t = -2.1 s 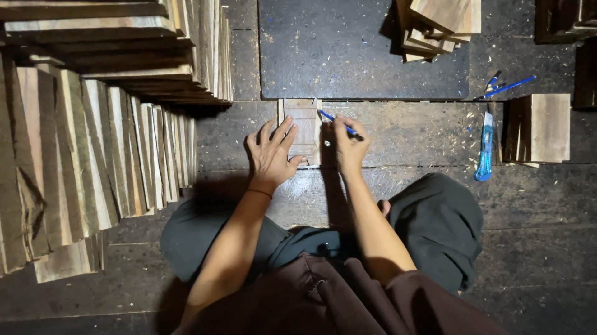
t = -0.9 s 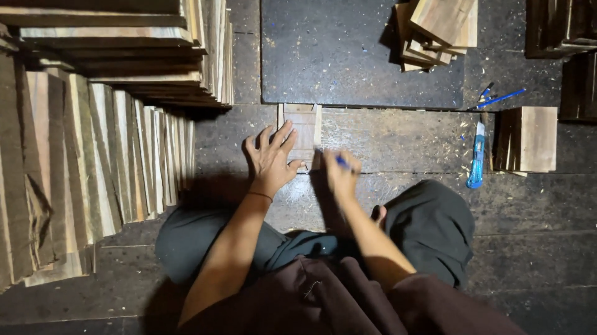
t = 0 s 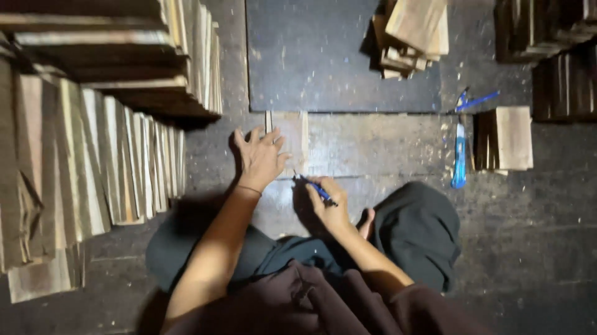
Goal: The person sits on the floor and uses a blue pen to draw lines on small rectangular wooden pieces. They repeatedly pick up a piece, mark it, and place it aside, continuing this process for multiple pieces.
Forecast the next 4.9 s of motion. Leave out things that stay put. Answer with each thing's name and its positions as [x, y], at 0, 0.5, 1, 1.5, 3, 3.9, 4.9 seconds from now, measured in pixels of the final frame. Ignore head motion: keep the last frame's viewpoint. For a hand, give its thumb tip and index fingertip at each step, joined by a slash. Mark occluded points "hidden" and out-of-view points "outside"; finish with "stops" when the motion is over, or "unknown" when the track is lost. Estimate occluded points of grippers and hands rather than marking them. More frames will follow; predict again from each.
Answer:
blue pen with black end: [318, 190] [277, 160] [280, 143] [273, 161] [271, 150] [270, 194] [303, 113]
left hand: [286, 152]/[282, 138] [280, 125]/[282, 96] [276, 119]/[292, 75] [269, 105]/[299, 66] [271, 111]/[295, 70] [270, 104]/[299, 73] [284, 155]/[283, 133]
right hand: [307, 182]/[307, 181] [273, 156]/[270, 148] [267, 141]/[265, 135] [277, 164]/[268, 147] [275, 148]/[265, 135] [279, 181]/[273, 172] [287, 110]/[290, 106]

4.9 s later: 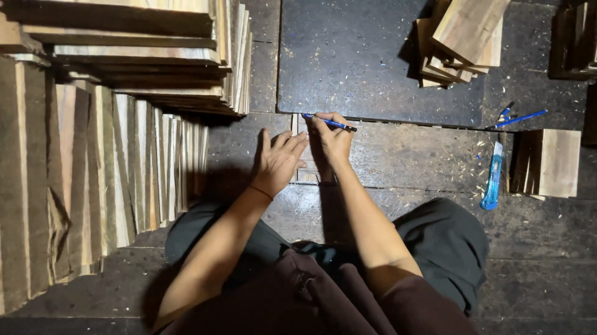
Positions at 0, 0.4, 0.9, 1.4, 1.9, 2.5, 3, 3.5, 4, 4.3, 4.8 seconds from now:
blue pen with black end: [330, 123] [329, 114] [346, 90] [346, 175] [321, 198] [321, 201] [322, 199] [315, 203] [313, 223] [296, 192] [293, 150]
left hand: [306, 164]/[307, 141] [304, 164]/[304, 143] [304, 163]/[305, 142] [305, 160]/[308, 139] [305, 160]/[308, 139] [304, 160]/[307, 138] [306, 162]/[308, 139] [305, 161]/[309, 140] [302, 149]/[308, 144] [303, 143]/[307, 141] [298, 106]/[318, 92]
right hand: [314, 118]/[317, 114] [312, 113]/[313, 113] [331, 103]/[332, 104] [334, 162]/[334, 165] [312, 191]/[309, 192] [311, 196]/[308, 193] [319, 197]/[315, 193] [312, 198]/[309, 195] [313, 221]/[309, 209] [292, 180]/[291, 172] [296, 150]/[291, 135]

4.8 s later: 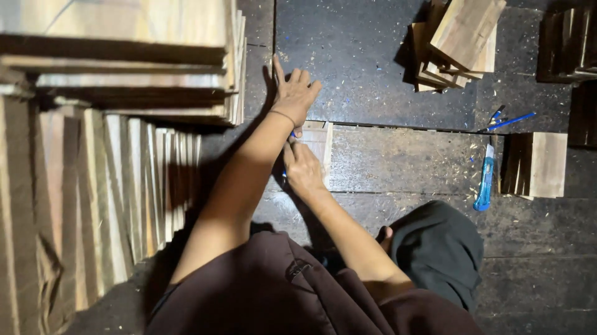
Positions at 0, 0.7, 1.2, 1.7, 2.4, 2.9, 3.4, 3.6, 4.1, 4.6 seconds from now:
blue pen with black end: [288, 156] [287, 197] [287, 224] [320, 173] [355, 174] [358, 180] [359, 181] [359, 183] [359, 181] [314, 200]
thin lined tracing template: [313, 152] [313, 151] [310, 153] [317, 152] [355, 162] [359, 162] [363, 163] [362, 163] [361, 163] [353, 175]
pale rectangular wooden piece: [312, 154] [312, 154] [312, 154] [307, 151] [271, 267] [41, 297] [47, 260] [52, 263] [49, 255] [44, 258]
left hand: [293, 111]/[312, 96] [301, 118]/[321, 86] [297, 106]/[321, 92] [290, 160]/[280, 142] [279, 320]/[232, 245] [93, 321]/outside [92, 263]/[20, 236] [92, 266]/[28, 239] [98, 251]/[37, 232] outside
right hand: [291, 156]/[286, 142] [293, 158]/[289, 150] [294, 221]/[293, 211] [312, 184]/[336, 158] [344, 187]/[364, 172] [343, 191]/[366, 178] [344, 191]/[368, 179] [344, 191]/[367, 179] [345, 190]/[367, 179] [299, 207]/[301, 194]

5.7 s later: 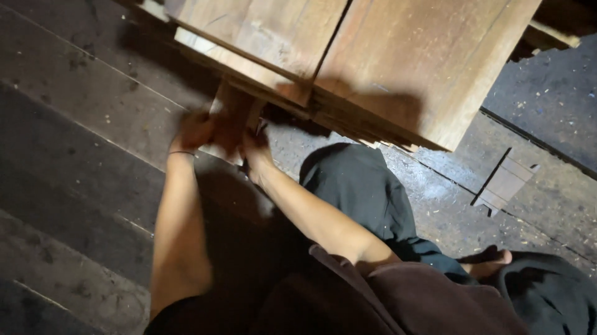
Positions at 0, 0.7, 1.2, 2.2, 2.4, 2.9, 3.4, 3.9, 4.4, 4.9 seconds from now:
blue pen with black end: [247, 166] [283, 169] [276, 160] [366, 238] [370, 230] [431, 214] outside outside outside [525, 209]
pale rectangular wooden piece: [233, 117] hidden hidden [218, 116] [219, 115] [231, 129] stops
small stack of wooden pieces: [236, 121] [236, 160] [235, 154] [225, 119] [225, 118] [238, 134] stops
brown-streaked rectangular wooden piece: outside outside outside outside outside outside outside outside outside [486, 156]
left hand: [222, 120]/[218, 113] [241, 182]/[224, 142] [247, 179]/[226, 135] [221, 111]/[193, 92] [240, 125]/[209, 95] [241, 141]/[206, 100] [384, 194]/[375, 175] [446, 175]/[444, 161] [445, 166]/[447, 149] [471, 146]/[461, 129]
right hand: [244, 128]/[242, 136] [268, 173]/[274, 133] [261, 169]/[268, 129] [363, 189]/[356, 175] [359, 214]/[361, 194] [419, 213]/[411, 196] outside outside outside [554, 188]/[522, 190]

